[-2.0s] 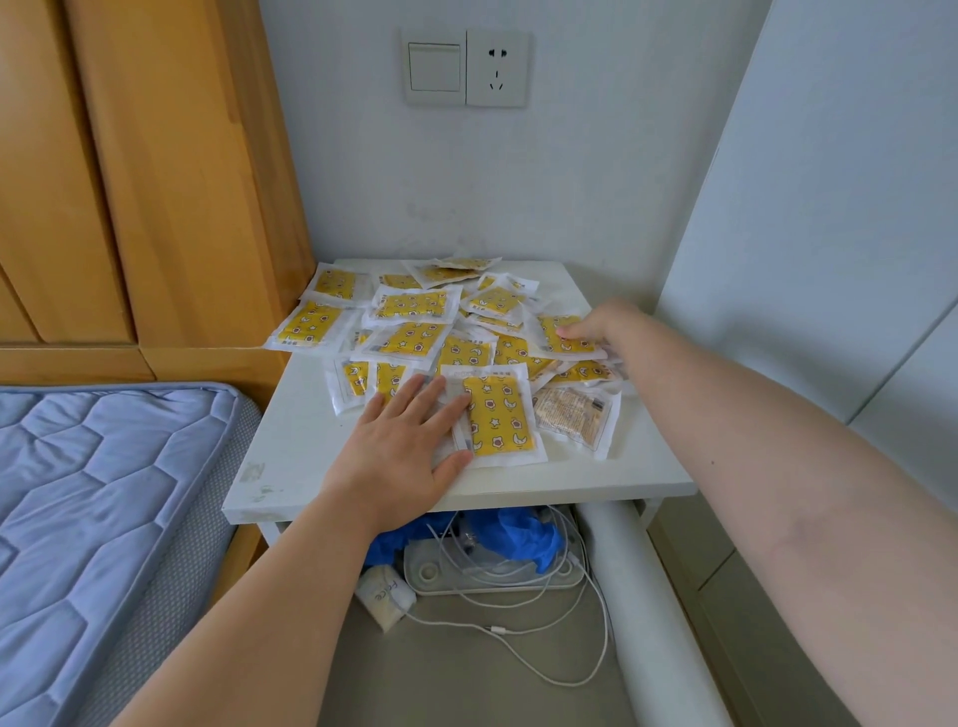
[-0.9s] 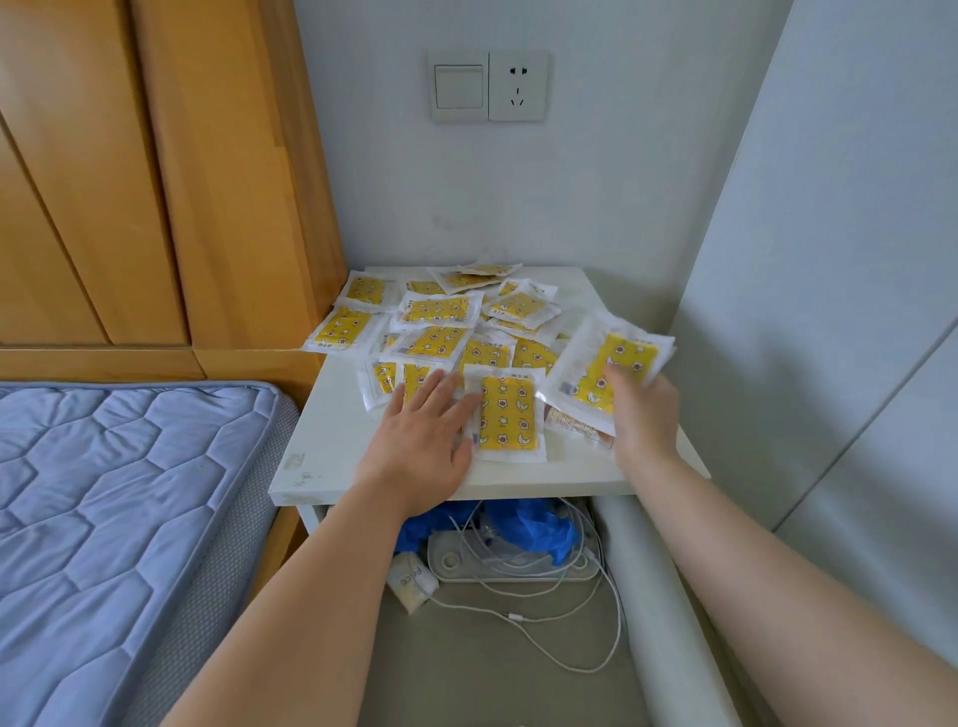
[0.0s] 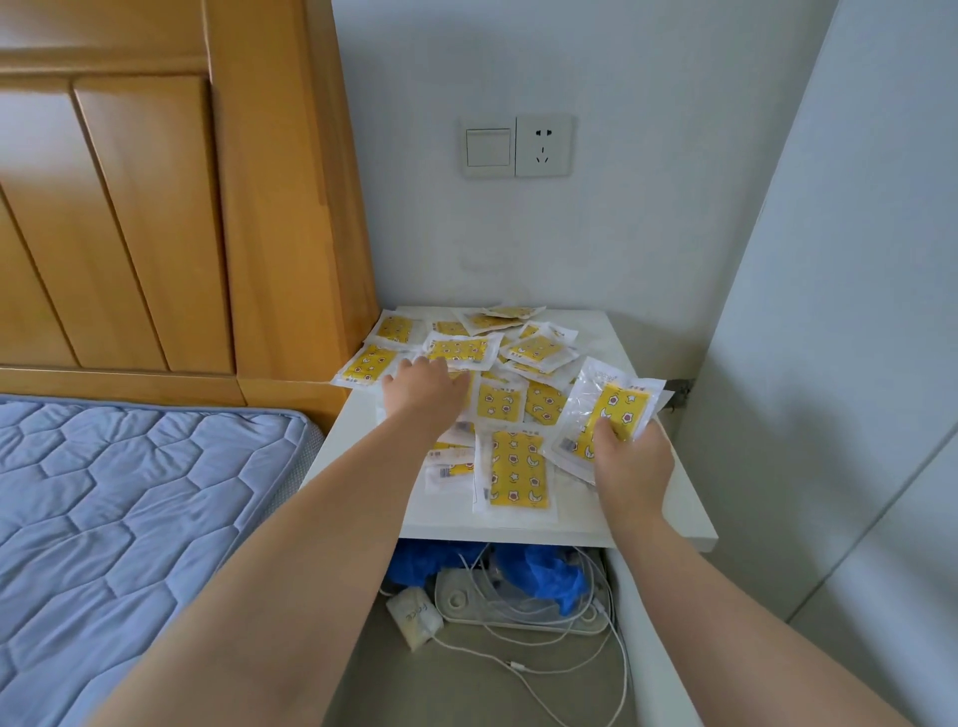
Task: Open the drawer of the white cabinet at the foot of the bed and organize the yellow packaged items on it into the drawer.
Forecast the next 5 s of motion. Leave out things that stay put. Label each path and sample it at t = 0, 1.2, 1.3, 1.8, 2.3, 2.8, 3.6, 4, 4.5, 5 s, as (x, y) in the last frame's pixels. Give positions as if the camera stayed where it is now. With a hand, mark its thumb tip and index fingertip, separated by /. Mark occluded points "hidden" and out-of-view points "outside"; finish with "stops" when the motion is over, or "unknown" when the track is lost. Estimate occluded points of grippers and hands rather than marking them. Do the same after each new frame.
bunch of yellow packets: (609, 420) (629, 427) (636, 436) (617, 493) (639, 564) (590, 721) outside outside outside hidden
bunch of yellow packets: (516, 469) (515, 475) (521, 474) (524, 486) (537, 594) (467, 657) (475, 678) (491, 713) outside outside
left hand: (461, 371)/(440, 373) (491, 465)/(461, 421) (497, 462)/(463, 428) (516, 459)/(464, 451) (538, 570)/(542, 540) (449, 681)/(456, 665) (451, 693)/(451, 684) (468, 722)/(472, 712) outside outside
right hand: (607, 417)/(605, 416) (619, 425)/(615, 420) (622, 427)/(620, 421) (601, 477)/(596, 470) (610, 542)/(605, 527) (573, 685)/(571, 667) outside outside outside outside

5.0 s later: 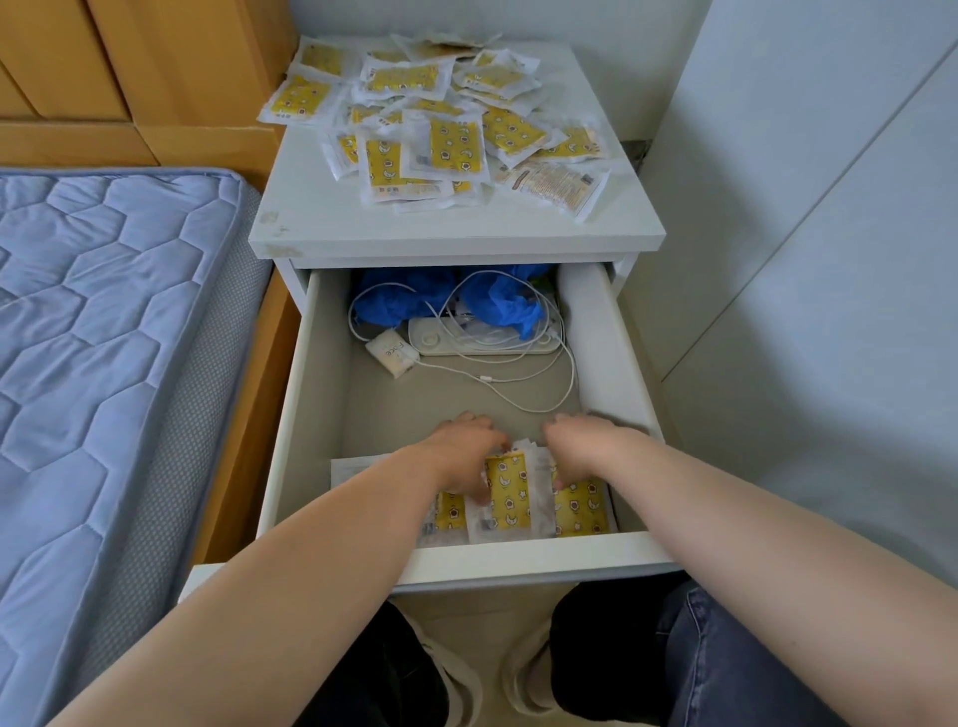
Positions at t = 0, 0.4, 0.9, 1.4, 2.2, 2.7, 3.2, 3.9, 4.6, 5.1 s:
bunch of yellow packets: (512, 132) (512, 132) (512, 132) (512, 132) (512, 132) (512, 132) (500, 123) (568, 131) (548, 153) (547, 152)
left hand: (491, 496)/(510, 440) (504, 508)/(510, 424) (490, 520)/(496, 449) (492, 443)/(497, 400) (456, 231)/(451, 165) (428, 195)/(416, 134) (430, 195)/(423, 144) stops
right hand: (554, 484)/(552, 448) (553, 511)/(539, 442) (542, 516)/(517, 451) (523, 438)/(521, 395) (567, 256)/(566, 202) (522, 150)/(537, 119) (491, 131)/(534, 95) (561, 127)/(577, 126) (536, 153)/(555, 119) (538, 155)/(564, 137)

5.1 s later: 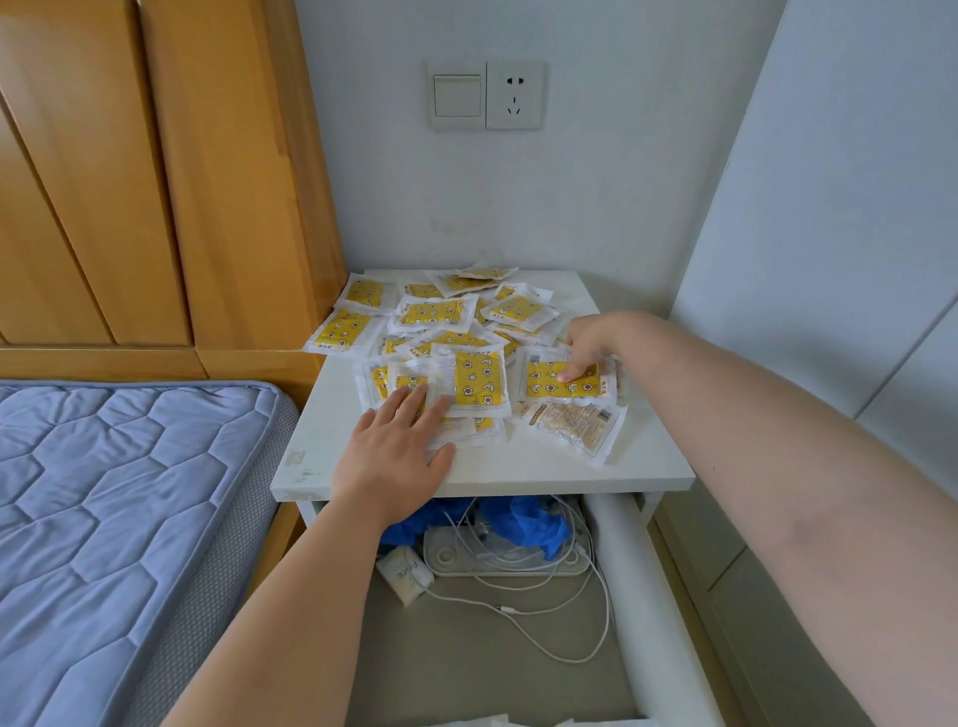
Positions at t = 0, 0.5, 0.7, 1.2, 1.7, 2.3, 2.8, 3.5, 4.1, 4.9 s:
bunch of yellow packets: (564, 378) (565, 361) (557, 326) (593, 370) (595, 370) (601, 448) (580, 619) outside outside outside
bunch of yellow packets: (474, 379) (474, 379) (474, 379) (457, 394) (449, 401) (509, 430) (469, 602) (403, 586) (406, 587) (503, 663)
left hand: (450, 434)/(449, 382) (450, 434)/(449, 383) (449, 434)/(448, 384) (436, 385)/(409, 396) (434, 404)/(379, 348) (494, 447)/(477, 428) (462, 614)/(459, 594) (384, 587)/(381, 559) (387, 588)/(381, 560) (409, 577)/(431, 612)
right hand: (556, 383)/(579, 363) (561, 371)/(578, 342) (554, 330)/(582, 302) (595, 361)/(615, 363) (595, 363)/(612, 362) (576, 432)/(572, 439) (562, 592)/(552, 585) outside outside (509, 651)/(506, 634)

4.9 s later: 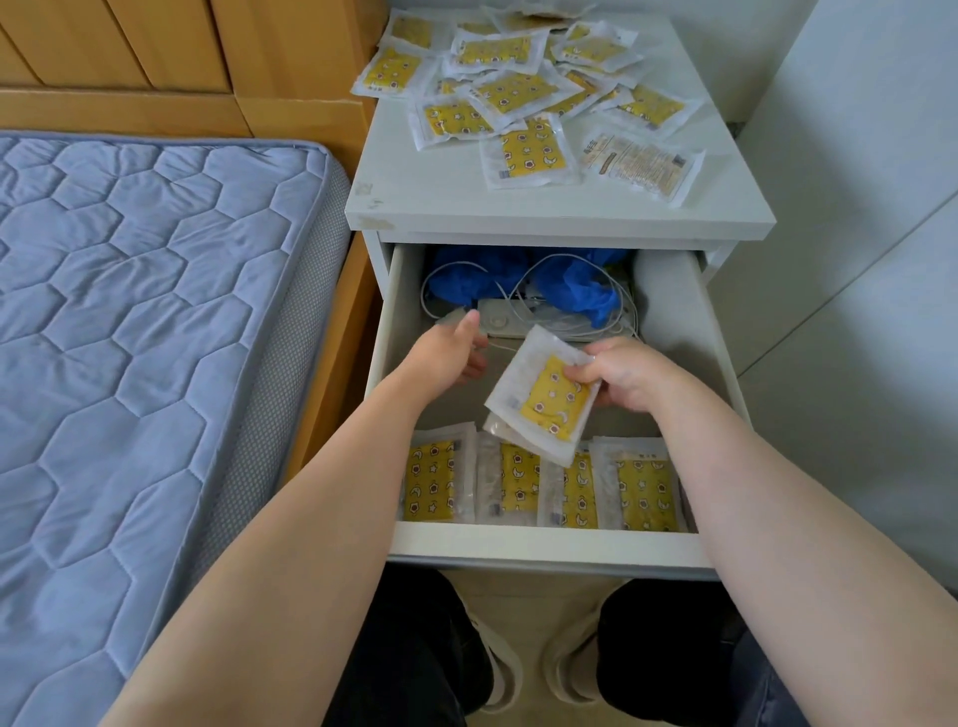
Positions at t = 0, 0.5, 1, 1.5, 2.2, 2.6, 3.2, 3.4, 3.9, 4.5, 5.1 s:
bunch of yellow packets: (549, 396) (533, 481) (523, 485) (523, 490) (534, 486) (534, 486) (519, 464) stops
left hand: (475, 311)/(491, 347) (503, 459)/(492, 412) (497, 459)/(497, 424) (494, 478)/(496, 441) (500, 477)/(505, 448) (510, 452)/(510, 417) (552, 308)/(563, 287) (552, 240)/(565, 201) (546, 171)/(546, 118) (550, 177)/(547, 133) (546, 179)/(546, 135)
right hand: (560, 376)/(557, 368) (514, 454)/(525, 429) (527, 472)/(530, 429) (514, 488)/(532, 453) (533, 501)/(532, 445) (525, 472)/(529, 419) (607, 336)/(604, 296) (645, 259)/(639, 227) (618, 164)/(635, 133) (628, 122)/(662, 110) (656, 111)/(659, 109)

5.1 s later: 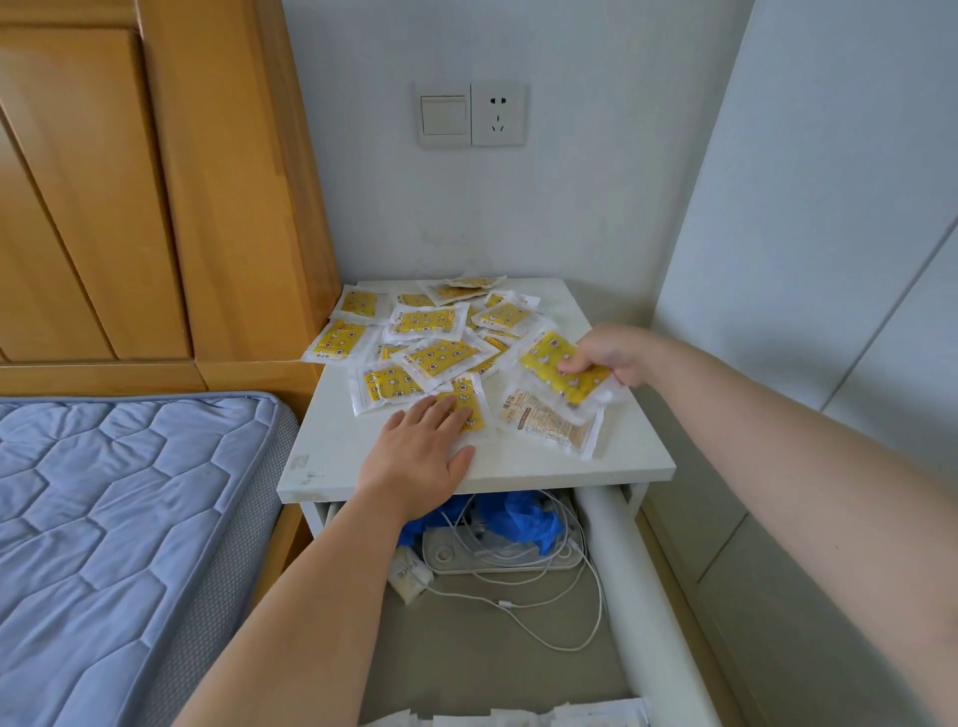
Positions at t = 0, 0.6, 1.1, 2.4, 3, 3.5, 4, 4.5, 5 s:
bunch of yellow packets: (564, 367) (550, 408) (579, 383) (577, 381) (578, 381) (574, 387) (586, 416) (603, 555) (591, 703)
bunch of yellow packets: (389, 384) (389, 384) (382, 387) (456, 416) (460, 439) (463, 443) (465, 450) (460, 585) (441, 626)
left hand: (470, 439)/(469, 397) (469, 442)/(460, 413) (449, 400)/(401, 363) (450, 431)/(447, 414) (477, 436)/(458, 396) (479, 439)/(457, 407) (490, 447)/(452, 420) (474, 578)/(463, 567) (440, 624)/(436, 622)
right hand: (557, 376)/(559, 374) (538, 406)/(554, 399) (579, 381)/(595, 377) (572, 381)/(591, 373) (573, 382)/(590, 375) (568, 384)/(584, 378) (571, 410)/(579, 403) (586, 539)/(587, 522) (599, 671)/(595, 674)

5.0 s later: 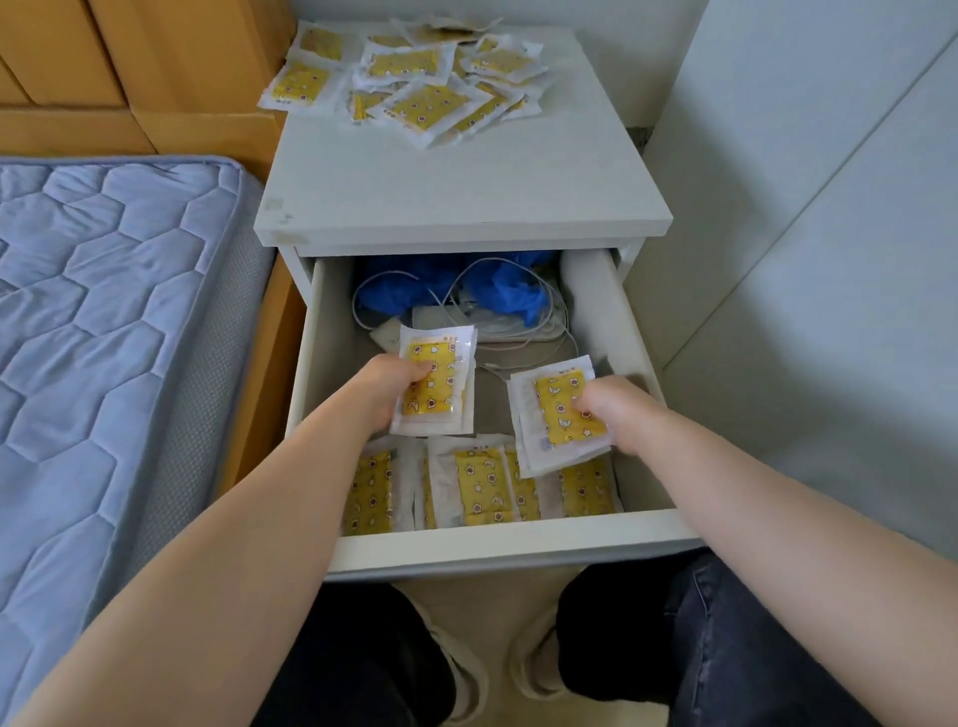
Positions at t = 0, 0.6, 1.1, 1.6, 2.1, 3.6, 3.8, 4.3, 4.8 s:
bunch of yellow packets: (564, 409) (549, 475) (587, 489) stops
bunch of yellow packets: (433, 378) (435, 380) (442, 395) (478, 404) (508, 472) stops
left hand: (432, 368)/(428, 371) (436, 365)/(435, 365) (442, 378)/(440, 377) (483, 392)/(484, 381) (462, 406)/(458, 421) (484, 491)/(488, 445) (481, 476)/(483, 442) (478, 497)/(485, 446) (475, 435)/(487, 379)
right hand: (572, 402)/(568, 407) (547, 432)/(538, 400) (549, 504)/(547, 432) (498, 379)/(491, 372) (510, 439)/(497, 421) (499, 496)/(504, 438) (503, 495)/(505, 446) (513, 499)/(502, 442) (515, 444)/(509, 380)

